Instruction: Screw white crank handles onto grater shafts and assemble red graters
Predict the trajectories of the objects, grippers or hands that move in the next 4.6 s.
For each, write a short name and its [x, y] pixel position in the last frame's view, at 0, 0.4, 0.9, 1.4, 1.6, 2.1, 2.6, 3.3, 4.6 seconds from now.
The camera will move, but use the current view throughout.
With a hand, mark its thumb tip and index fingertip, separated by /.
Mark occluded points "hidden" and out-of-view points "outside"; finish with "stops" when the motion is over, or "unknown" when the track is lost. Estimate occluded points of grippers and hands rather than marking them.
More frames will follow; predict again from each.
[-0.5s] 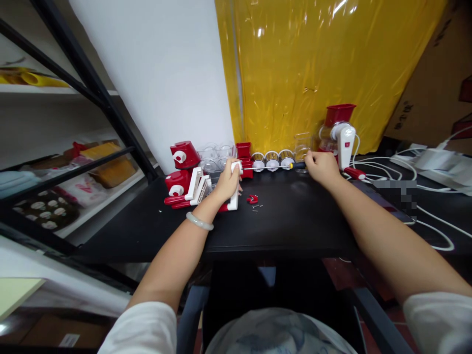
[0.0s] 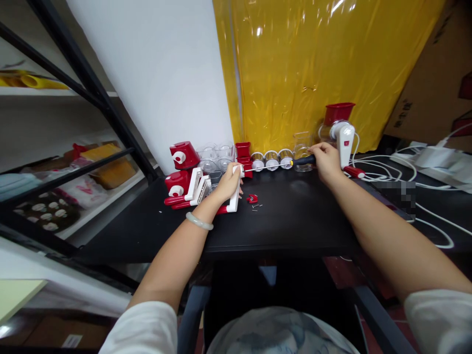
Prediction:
white crank handle with red grip: [235, 191] [230, 183] [230, 184] [232, 187] [233, 188] [232, 185] [231, 186] [232, 188] [231, 190]
left hand: [241, 168]/[242, 166] [235, 163]/[235, 157] [236, 162]/[235, 158] [236, 164]/[237, 162] [236, 164]/[237, 162] [238, 166]/[239, 161] [237, 164]/[237, 160] [234, 165]/[236, 163] [236, 167]/[237, 165]
right hand: [310, 145]/[308, 150] [304, 145]/[303, 161] [299, 144]/[306, 154] [302, 142]/[307, 147] [303, 144]/[307, 145] [310, 137]/[305, 152] [303, 141]/[310, 153] [306, 141]/[302, 154] [306, 142]/[306, 152]

